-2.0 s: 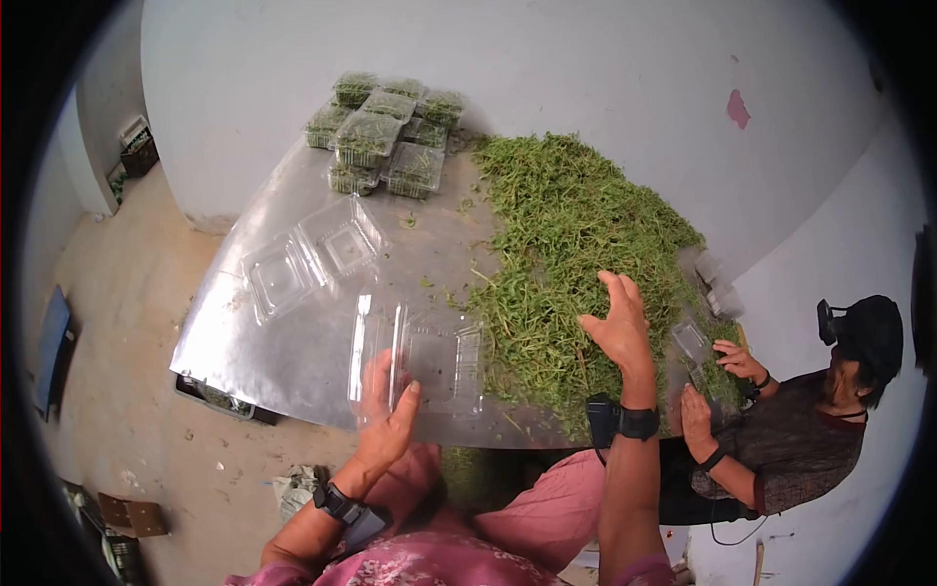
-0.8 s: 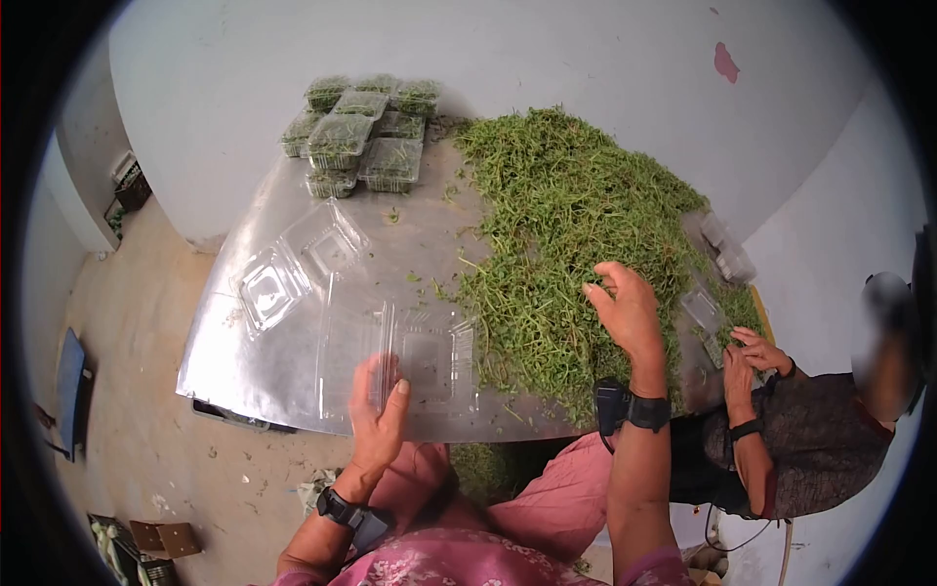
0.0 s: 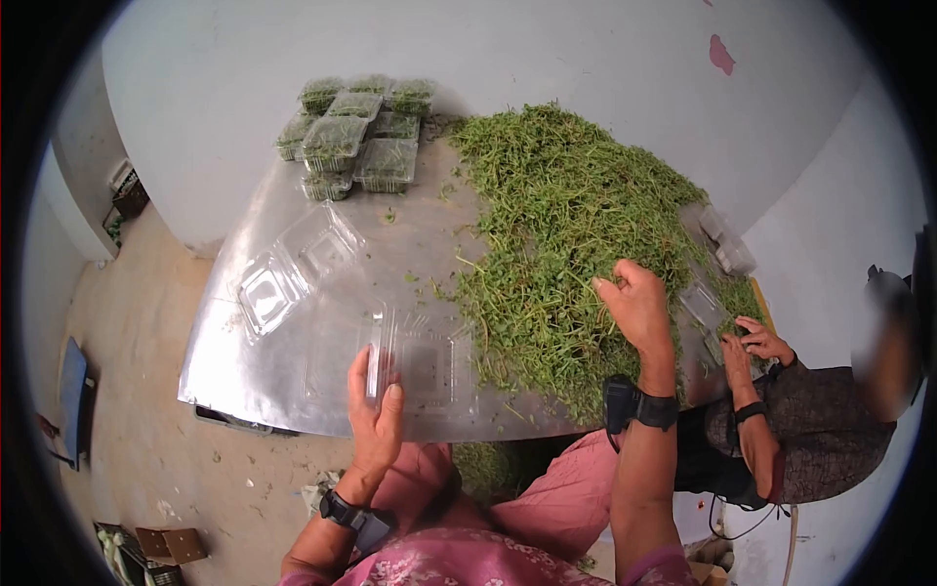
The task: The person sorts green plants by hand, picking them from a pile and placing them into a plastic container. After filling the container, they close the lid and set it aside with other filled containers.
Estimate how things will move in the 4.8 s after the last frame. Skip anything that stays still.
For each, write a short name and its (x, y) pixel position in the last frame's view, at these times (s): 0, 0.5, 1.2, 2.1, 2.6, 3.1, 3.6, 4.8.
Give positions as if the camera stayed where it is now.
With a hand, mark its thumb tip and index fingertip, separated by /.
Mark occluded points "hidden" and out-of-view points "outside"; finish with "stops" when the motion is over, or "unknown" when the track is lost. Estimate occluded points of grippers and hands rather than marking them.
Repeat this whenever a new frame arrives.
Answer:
handful of green plants: hidden hidden hidden (526, 315) (504, 321) (499, 325) (493, 341) (494, 333)
left hand: (396, 385)/(367, 348) (397, 384)/(370, 349) (398, 385)/(372, 350) (401, 385)/(367, 350) (389, 379)/(341, 345) (338, 399)/(270, 376) (443, 378)/(442, 350) (442, 374)/(448, 356)
right hand: (598, 282)/(624, 288) (585, 299)/(603, 284) (601, 297)/(606, 268) (539, 310)/(541, 282) (514, 319)/(516, 309) (511, 322)/(506, 315) (496, 340)/(490, 328) (499, 329)/(490, 302)

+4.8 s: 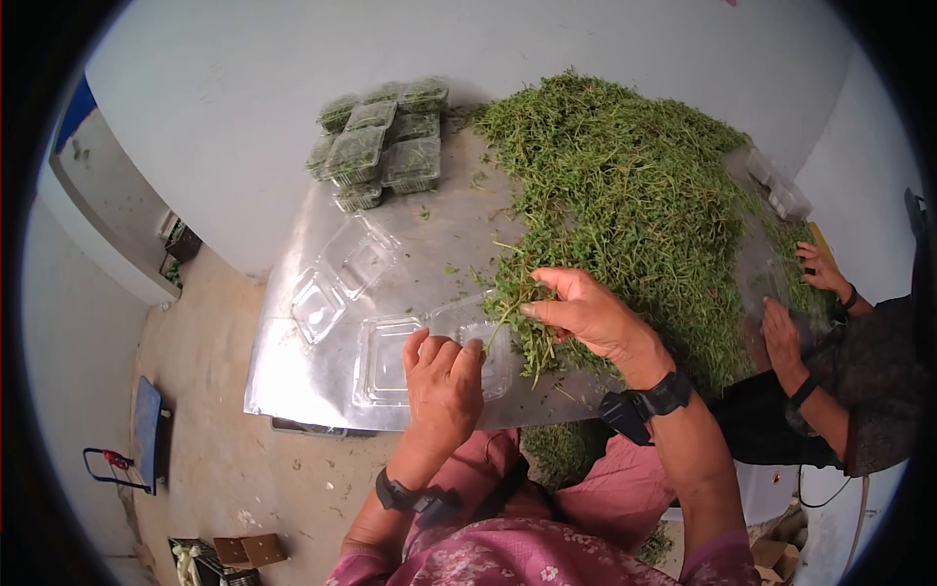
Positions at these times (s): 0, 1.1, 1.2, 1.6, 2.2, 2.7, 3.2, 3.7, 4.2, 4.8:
clear plastic clamshell container: (433, 356) (433, 356) (433, 356) (433, 356) (433, 356) (431, 358) (420, 340) (427, 340) (430, 350) (431, 350)
handful of green plants: (524, 314) (513, 322) (536, 295) (570, 285) (507, 342) (511, 338) (514, 341) (476, 340) (480, 350) (485, 349)
left hand: (476, 361)/(479, 342) (490, 367)/(500, 346) (488, 373)/(499, 350) (488, 368)/(487, 322) (443, 397)/(446, 384) (419, 419)/(418, 414) (395, 361)/(399, 354) (424, 374)/(419, 357) (436, 382)/(425, 362) (440, 389)/(423, 362)
right hand: (524, 308)/(519, 282) (512, 316)/(512, 309) (532, 291)/(533, 287) (557, 257)/(564, 259) (494, 342)/(498, 336) (498, 335)/(505, 332) (500, 342)/(505, 339) (490, 323)/(492, 312) (492, 369)/(485, 336) (501, 335)/(504, 298)

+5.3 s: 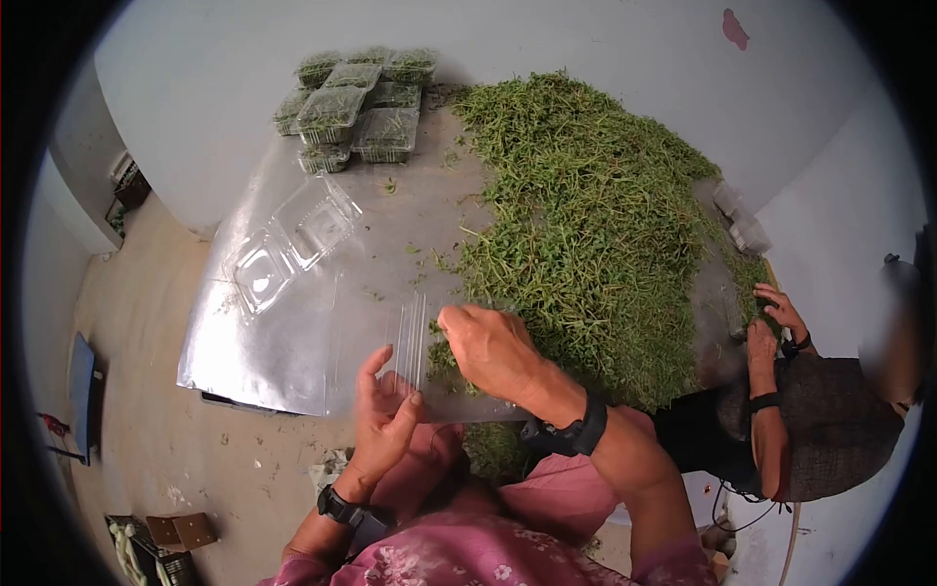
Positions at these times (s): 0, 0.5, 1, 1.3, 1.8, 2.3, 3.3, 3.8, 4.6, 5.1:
left hand: (417, 395)/(388, 346) (401, 377)/(374, 339) (402, 378)/(374, 341) stops
right hand: (453, 333)/(455, 329) (560, 306)/(576, 291) (598, 302)/(605, 296) (602, 294)/(606, 281) (571, 325)/(579, 288) (606, 291)/(609, 272) (609, 319)/(612, 293) (590, 335)/(591, 315) (603, 302)/(632, 304) (620, 292)/(638, 296)

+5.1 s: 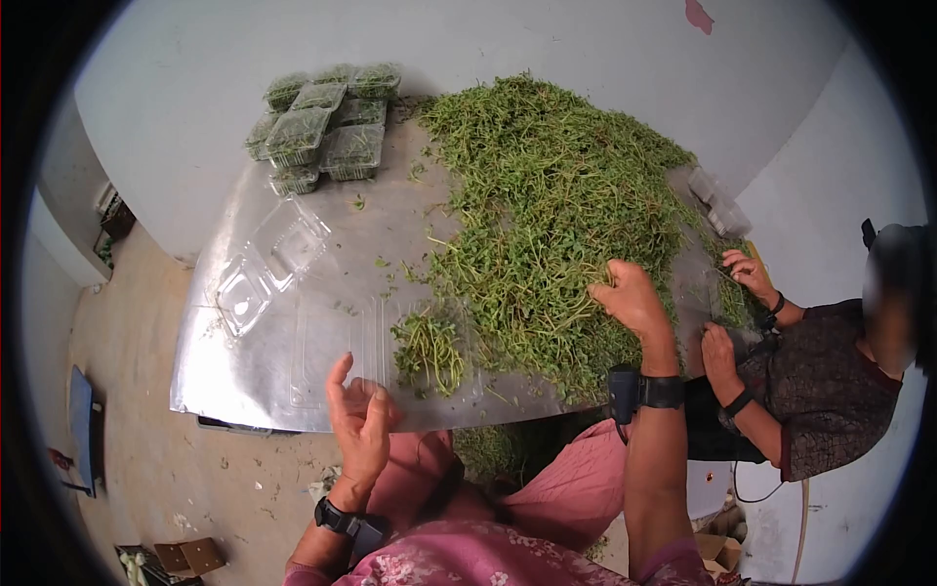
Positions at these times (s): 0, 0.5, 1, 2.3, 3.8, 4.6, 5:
handful of green plants: hidden (569, 308) (578, 322) (484, 284) (417, 350) (424, 356) (424, 356)
handful of green plants: hidden hidden hidden hidden hidden (515, 288) (493, 296)
right hand: (590, 288)/(609, 290) (587, 303)/(604, 298) (575, 352)/(580, 288) (493, 292)/(494, 287) (429, 356)/(425, 344) (528, 298)/(520, 273) (520, 304)/(497, 293)

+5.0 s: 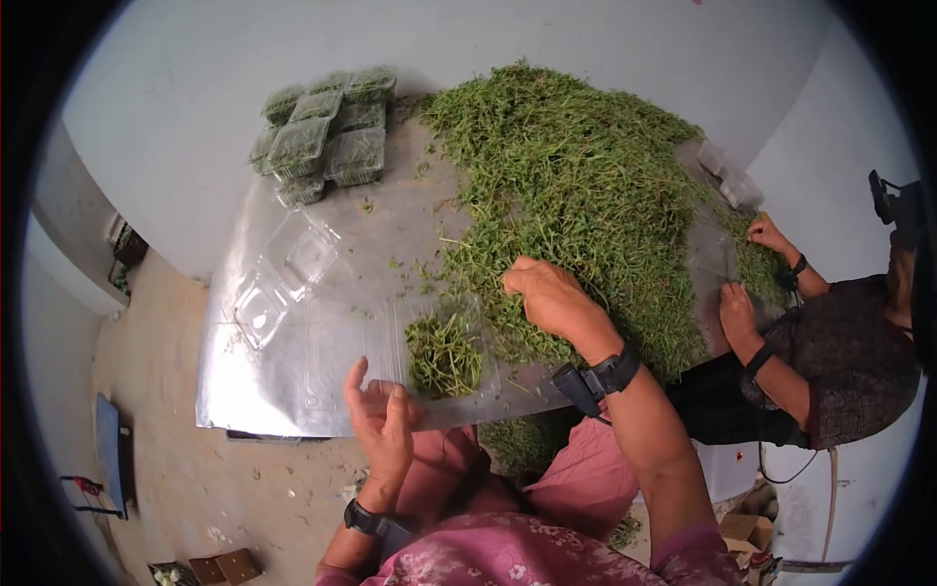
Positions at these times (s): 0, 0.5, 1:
handful of green plants: (508, 287) (551, 249) (471, 307)
right hand: (536, 294)/(512, 284) (550, 243)/(558, 239) (475, 306)/(479, 299)

